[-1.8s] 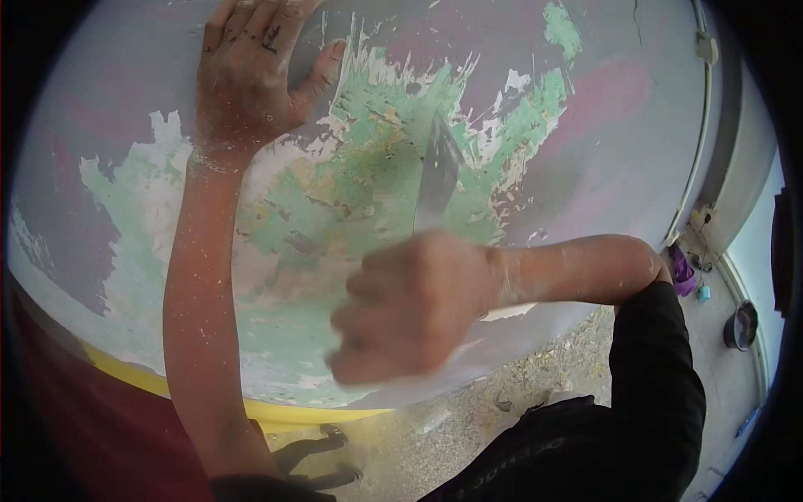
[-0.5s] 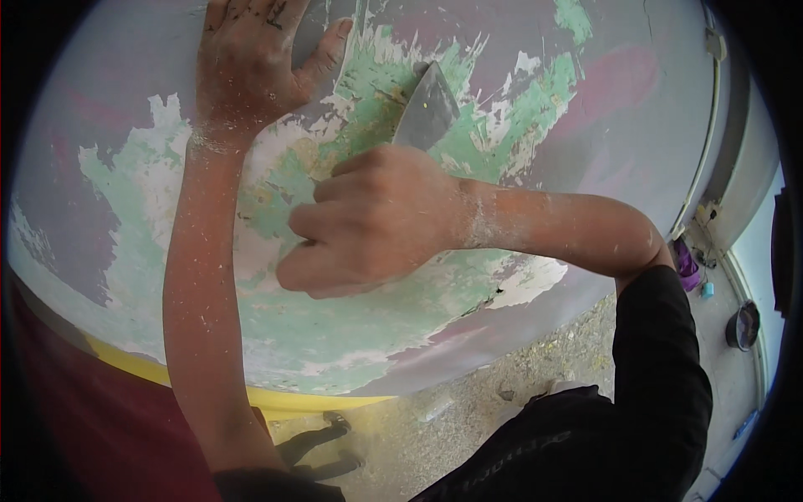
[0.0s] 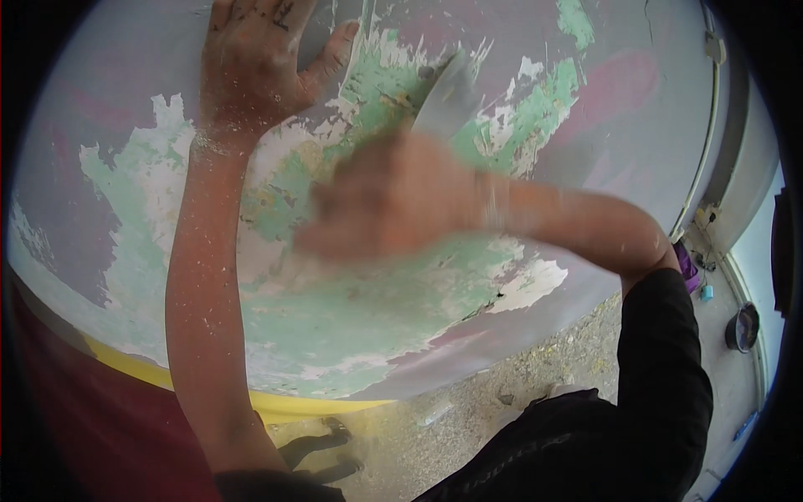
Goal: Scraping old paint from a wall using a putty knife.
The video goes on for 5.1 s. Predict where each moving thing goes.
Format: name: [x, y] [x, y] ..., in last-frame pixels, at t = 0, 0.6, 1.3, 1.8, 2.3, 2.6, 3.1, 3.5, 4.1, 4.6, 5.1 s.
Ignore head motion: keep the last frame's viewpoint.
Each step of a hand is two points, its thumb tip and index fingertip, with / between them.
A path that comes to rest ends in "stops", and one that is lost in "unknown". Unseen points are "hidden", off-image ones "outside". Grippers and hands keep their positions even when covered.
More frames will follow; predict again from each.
putty knife with wooden handle: [433, 128] [526, 179] [587, 172] [554, 199] [468, 163] [457, 168] [442, 170] [435, 137] [469, 174] [454, 180] [449, 148]
left hand: [330, 26]/outside [326, 33]/outside [351, 19]/outside [351, 13]/outside [356, 41]/outside [372, 81]/outside [378, 78]/outside [377, 67]/outside [382, 154]/[379, 128] [413, 201]/[470, 202] [429, 152]/[481, 157]
right hand: [326, 256]/[333, 238] [530, 307]/[554, 302] [637, 205]/[628, 196] [566, 234]/[568, 200] [492, 209]/[485, 154] [476, 208]/[471, 155] [461, 200]/[463, 152] [442, 170]/[448, 114] [484, 220]/[490, 159] [451, 227]/[454, 184] [476, 188]/[456, 144]

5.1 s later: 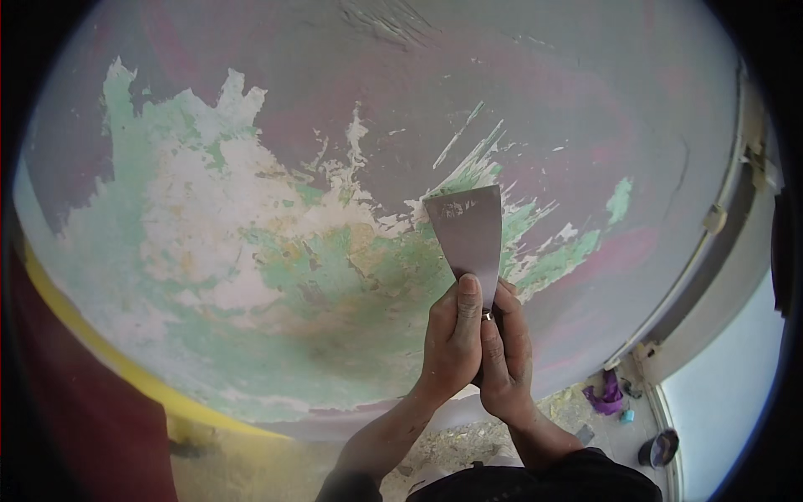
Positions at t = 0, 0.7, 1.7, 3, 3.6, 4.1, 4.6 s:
putty knife with wooden handle: [481, 279] [478, 262] [495, 263] [481, 255] [494, 252] [488, 226] [522, 266]
left hand: [466, 279]/[498, 291] [466, 255]/[502, 274] [479, 259]/[508, 272] [471, 250]/[506, 266] [475, 255]/[522, 266] [457, 231]/[516, 233] [502, 272]/[541, 275]
right hand: [492, 323]/[488, 278] [496, 309]/[489, 261] [509, 312]/[505, 267] [500, 300]/[494, 261] [512, 307]/[512, 262] [525, 277]/[516, 232] [550, 310]/[540, 277]

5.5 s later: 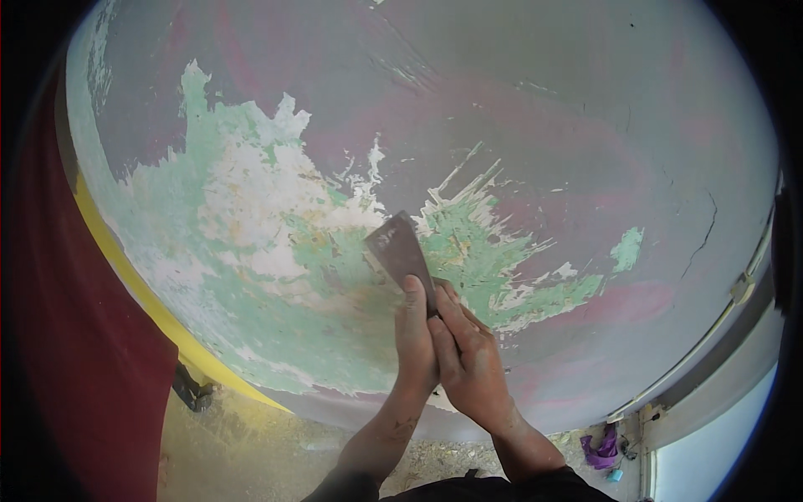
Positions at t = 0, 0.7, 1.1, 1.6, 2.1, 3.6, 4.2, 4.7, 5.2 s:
putty knife with wooden handle: [419, 281] [384, 255] [436, 329] [517, 359] [459, 396] [406, 433] [341, 437] [289, 427] [279, 412]
left hand: [401, 279]/[450, 296] [370, 257]/[410, 259] [419, 325]/[455, 335] [513, 356]/[539, 376] [457, 376]/[457, 413] [397, 436]/[396, 439] [332, 438]/[334, 436] [280, 427]/[283, 428] [269, 415]/[273, 414]
right hand: [438, 327]/[438, 289] [404, 303]/[403, 265] [458, 363]/[455, 330] [525, 402]/[525, 365] [495, 394]/[494, 379] [436, 437]/[442, 427] [363, 439]/[376, 425] [306, 433]/[325, 420] [293, 412]/[309, 407]

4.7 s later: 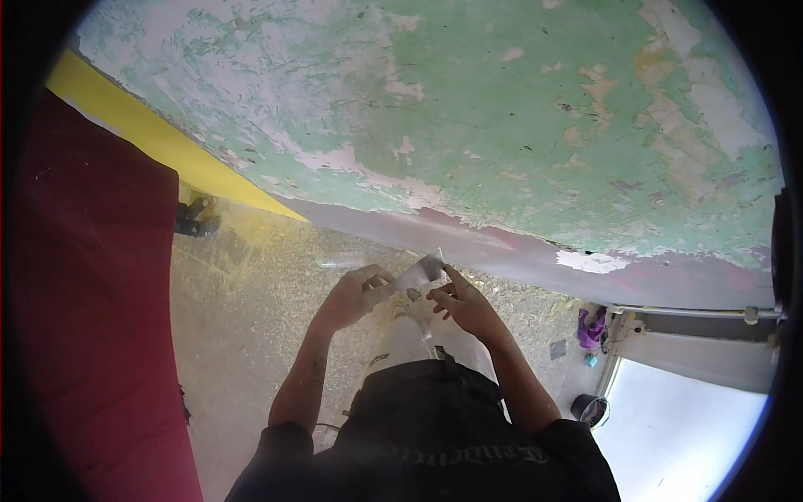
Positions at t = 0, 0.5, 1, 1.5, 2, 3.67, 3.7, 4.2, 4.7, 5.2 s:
putty knife with wooden handle: [401, 282] [380, 258] [379, 223] [389, 212] [387, 209] [443, 227] [449, 232] [397, 235] [402, 219] [406, 221]
left hand: [395, 289]/[391, 285] [371, 268]/[372, 264] [366, 228]/[370, 225] [370, 217]/[373, 213] [376, 210]/[379, 209] [423, 225]/[424, 227] [430, 231]/[432, 232] [399, 227]/[403, 227] [386, 215]/[389, 217] [392, 220]/[396, 222]
right hand: [436, 293]/[446, 266] [412, 259]/[416, 244] [397, 219]/[388, 216] [391, 208]/[404, 207] [399, 210]/[408, 211] [448, 228]/[429, 216] [455, 234]/[436, 222] [422, 230]/[399, 215] [413, 220]/[394, 207] [412, 221]/[396, 217]

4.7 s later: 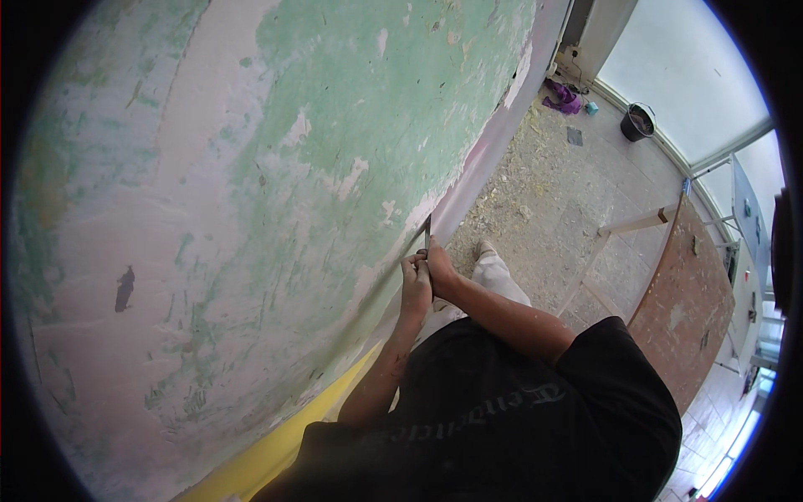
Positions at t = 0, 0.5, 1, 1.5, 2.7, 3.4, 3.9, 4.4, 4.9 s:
putty knife with wooden handle: [427, 247] [431, 243] [422, 247] [426, 244] [429, 247] [428, 246] [450, 250] [431, 262] [417, 255]
left hand: [420, 262]/[422, 259] [428, 257]/[430, 254] [420, 259]/[424, 257] [421, 260]/[424, 258] [425, 261]/[428, 257] [424, 261]/[429, 258] [445, 261]/[444, 257] [427, 260]/[439, 273] [417, 266]/[421, 277]
right hand: [431, 236]/[410, 251] [431, 238]/[422, 252] [427, 241]/[413, 251] [429, 240]/[418, 254] [438, 233]/[420, 245] [433, 228]/[422, 247] [452, 236]/[438, 251] [433, 238]/[418, 251] [422, 244]/[412, 256]

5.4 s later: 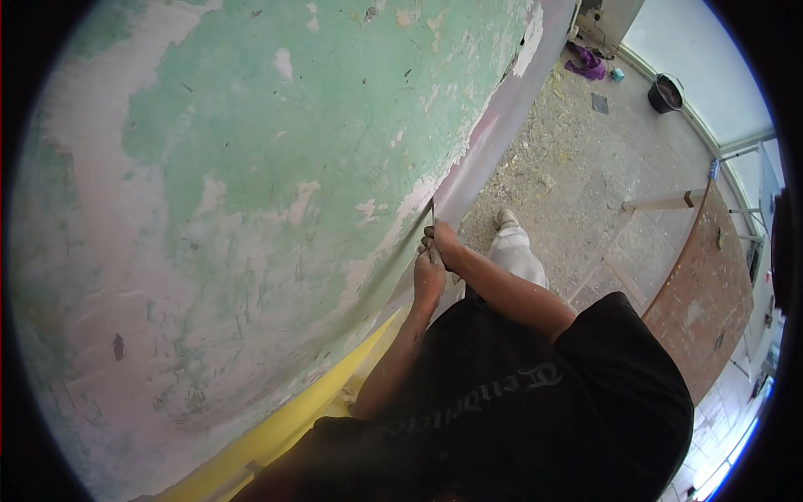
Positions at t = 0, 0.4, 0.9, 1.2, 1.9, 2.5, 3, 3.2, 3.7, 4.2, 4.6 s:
putty knife with wooden handle: [433, 232] [431, 226] [433, 221] [432, 222] [433, 229] [431, 227] [465, 200] [456, 203] [438, 222] [463, 195] [445, 244]
left hand: [431, 244]/[435, 247] [429, 240]/[435, 249] [430, 237]/[437, 247] [428, 236]/[436, 250] [430, 243]/[438, 258] [425, 236]/[434, 255] [457, 206]/[459, 219] [450, 212]/[458, 238] [438, 243]/[448, 256] [458, 208]/[460, 230] [443, 233]/[455, 252]
right hand: [434, 220]/[427, 229] [433, 219]/[422, 227] [432, 218]/[424, 225] [431, 220]/[424, 224] [433, 223]/[427, 231] [436, 211]/[413, 231] [469, 185]/[449, 199] [460, 190]/[443, 207] [441, 212]/[432, 224] [466, 186]/[451, 194] [450, 224]/[442, 239]

